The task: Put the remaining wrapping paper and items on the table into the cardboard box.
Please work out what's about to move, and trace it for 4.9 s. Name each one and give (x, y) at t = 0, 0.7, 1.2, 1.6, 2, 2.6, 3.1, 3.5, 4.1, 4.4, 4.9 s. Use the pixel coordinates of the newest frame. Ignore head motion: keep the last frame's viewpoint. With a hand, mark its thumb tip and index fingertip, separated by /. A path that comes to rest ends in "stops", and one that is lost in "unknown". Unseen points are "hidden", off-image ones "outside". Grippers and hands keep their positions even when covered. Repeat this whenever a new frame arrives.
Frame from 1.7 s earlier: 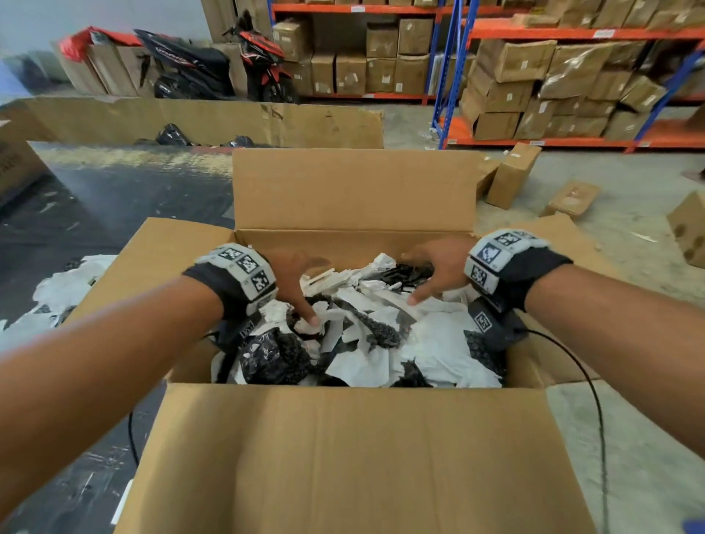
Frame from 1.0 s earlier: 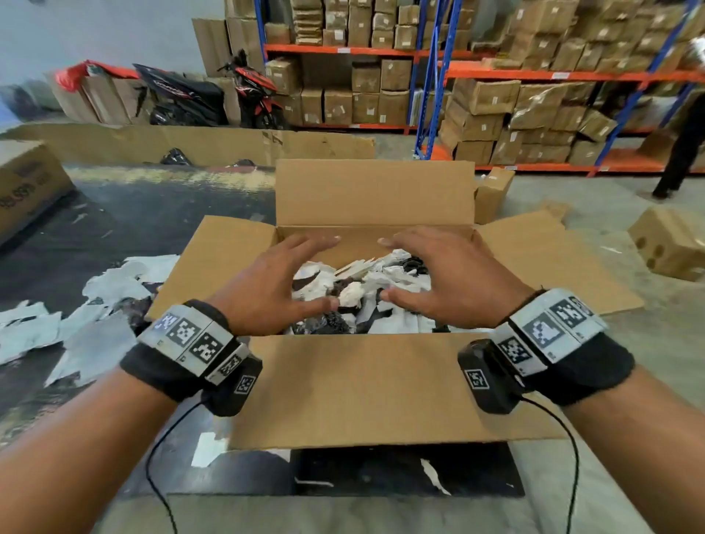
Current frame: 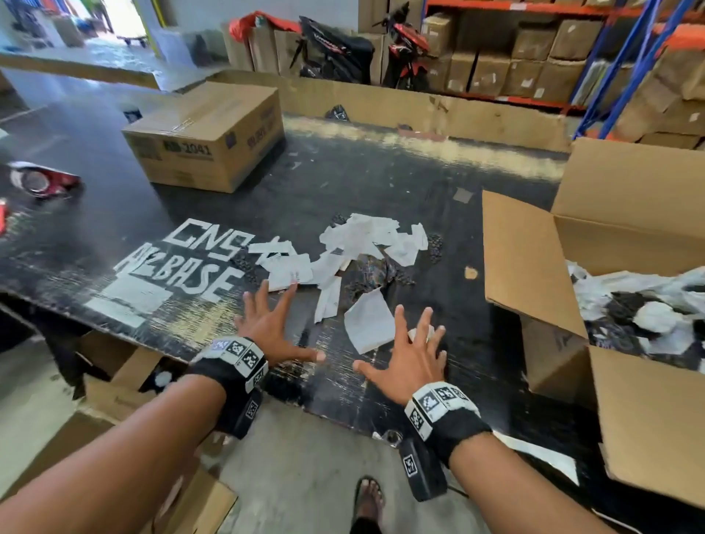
bunch of white paper and black wrapping: (347, 264) (357, 253) (356, 252) (362, 261) (361, 257) (354, 231) (335, 261) (338, 268) (339, 264) (336, 259) (340, 268)
left hand: (324, 357)/(295, 281) (330, 285)/(332, 249) (334, 276)/(346, 236) (353, 231)/(352, 199) (362, 247)/(374, 227) (355, 213)/(365, 206) (322, 257)/(329, 212) (334, 289)/(345, 231) (334, 297)/(337, 234) (329, 285)/(334, 225) (337, 282)/(347, 240)
right hand: (354, 362)/(403, 305) (346, 303)/(356, 274) (360, 277)/(364, 264) (398, 237)/(433, 224) (366, 243)/(378, 216) (368, 218)/(368, 193) (354, 308)/(363, 234) (337, 315)/(352, 251) (343, 301)/(342, 232) (346, 294)/(341, 225) (343, 278)/(340, 252)

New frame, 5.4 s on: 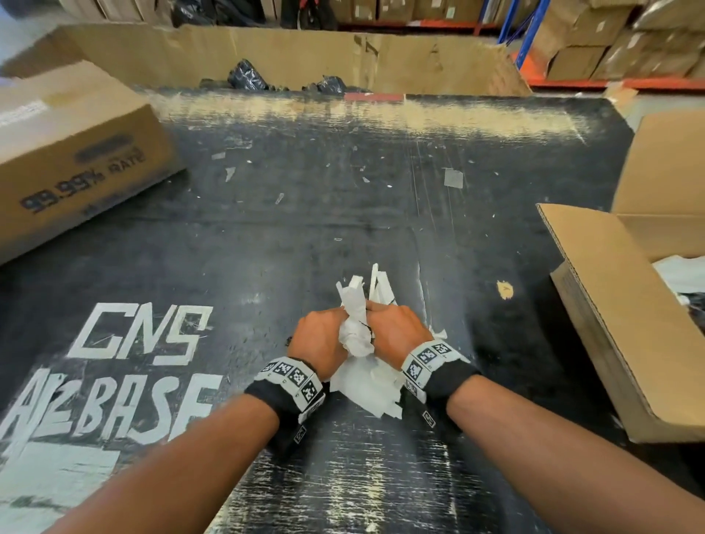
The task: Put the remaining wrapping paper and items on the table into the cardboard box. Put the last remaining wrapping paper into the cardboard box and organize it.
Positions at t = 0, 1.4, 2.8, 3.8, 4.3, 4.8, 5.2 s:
bunch of white paper and black wrapping: (359, 339) outside outside outside outside hidden hidden
right hand: (374, 333)/(363, 320) outside outside outside outside outside outside

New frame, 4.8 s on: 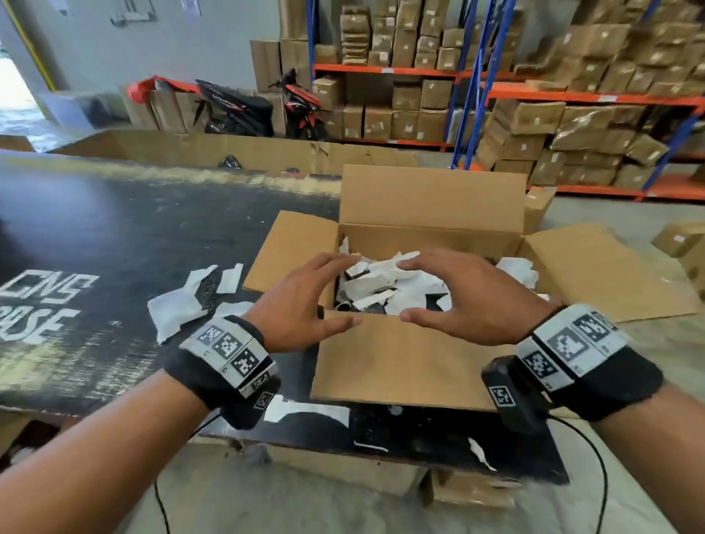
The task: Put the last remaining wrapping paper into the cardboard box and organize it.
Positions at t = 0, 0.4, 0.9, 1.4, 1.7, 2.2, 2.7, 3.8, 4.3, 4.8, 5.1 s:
triangular white wrapping paper scraps: (176, 308) (176, 308) (176, 308) (193, 307) (192, 305) (193, 261) (200, 271) (184, 274) (180, 275) (152, 272) (152, 269)
small white paper scraps with black bubble wrap: (229, 306) (229, 306) (229, 306) (217, 313) (219, 303) (214, 272) (218, 273) (219, 275) (203, 260) (193, 265) (191, 267)
left hand: (362, 318)/(360, 255) (165, 378)/(156, 320) (177, 340)/(166, 304) (174, 325)/(201, 300) (162, 309)/(192, 304) (167, 265)/(190, 259) (199, 285)/(195, 281) (172, 300)/(185, 277) (152, 281)/(178, 278) (124, 281)/(145, 276) (124, 280)/(145, 273)
right hand: (400, 314)/(396, 264) (172, 385)/(182, 339) (212, 347)/(222, 307) (239, 316)/(231, 321) (237, 306)/(235, 310) (214, 287)/(218, 282) (214, 290)/(220, 287) (229, 283)/(230, 280) (212, 269)/(211, 266) (193, 274)/(200, 274) (202, 271)/(203, 276)

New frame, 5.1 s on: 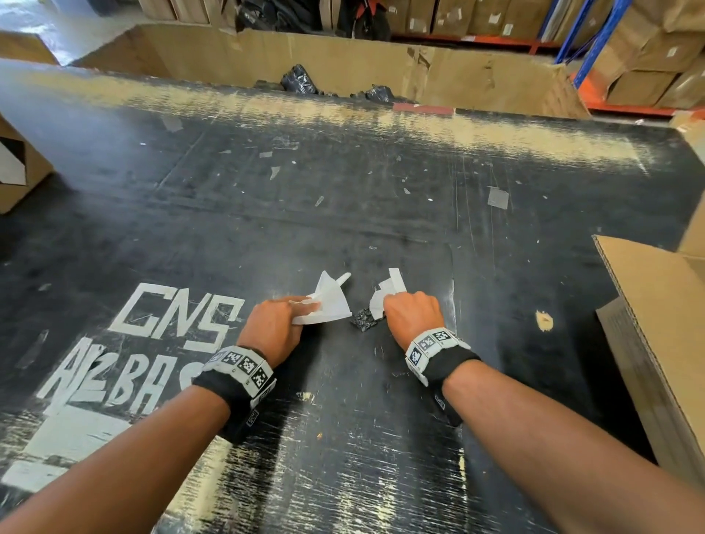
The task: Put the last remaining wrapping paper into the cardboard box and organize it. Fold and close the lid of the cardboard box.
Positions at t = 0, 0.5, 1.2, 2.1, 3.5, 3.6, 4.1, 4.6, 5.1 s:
triangular white wrapping paper scraps: (327, 301) (358, 291) (542, 471) outside hidden hidden hidden hidden hidden
small white paper scraps with black bubble wrap: (382, 298) (429, 303) (580, 518) hidden hidden hidden hidden hidden hidden
left hand: (294, 321)/(318, 307) (329, 312)/(348, 298) (474, 486)/(537, 479) outside outside outside outside outside outside
right hand: (405, 308)/(399, 311) (447, 321)/(440, 306) outside/(589, 501) unknown

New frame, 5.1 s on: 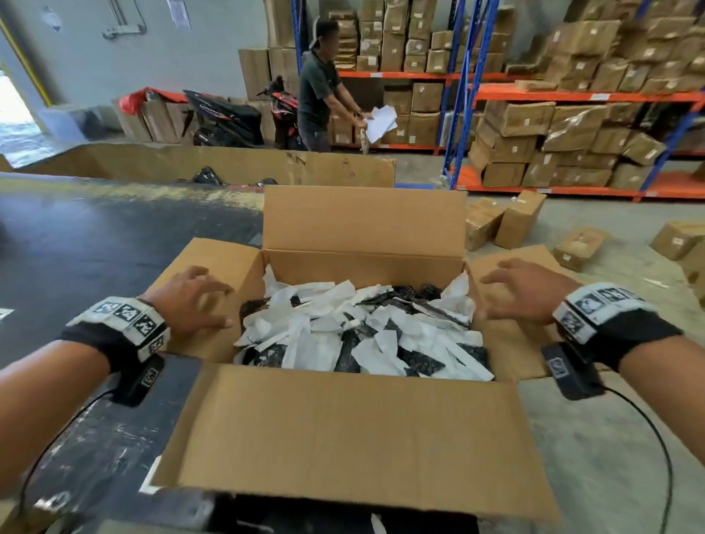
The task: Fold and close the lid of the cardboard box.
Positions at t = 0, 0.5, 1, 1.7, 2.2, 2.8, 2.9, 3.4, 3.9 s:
brown Glodway cardboard box: (363, 341) (363, 341) (363, 341) (361, 333) (361, 325) (363, 327) (363, 331) (361, 333) (318, 382)
left hand: (239, 323)/(233, 288) (184, 309)/(175, 270) (185, 377)/(248, 356) (250, 326)/(225, 273) (334, 349)/(336, 307) (320, 336)/(317, 299) (306, 333)/(294, 291) (270, 317)/(263, 282) (196, 375)/(196, 328)
right hand: (477, 313)/(480, 278) (541, 328)/(568, 288) (522, 392)/(464, 362) (474, 357)/(498, 308) (416, 254)/(422, 220) (421, 250)/(431, 235) (437, 287)/(446, 264) (442, 321)/(460, 290) (406, 383)/(431, 336)

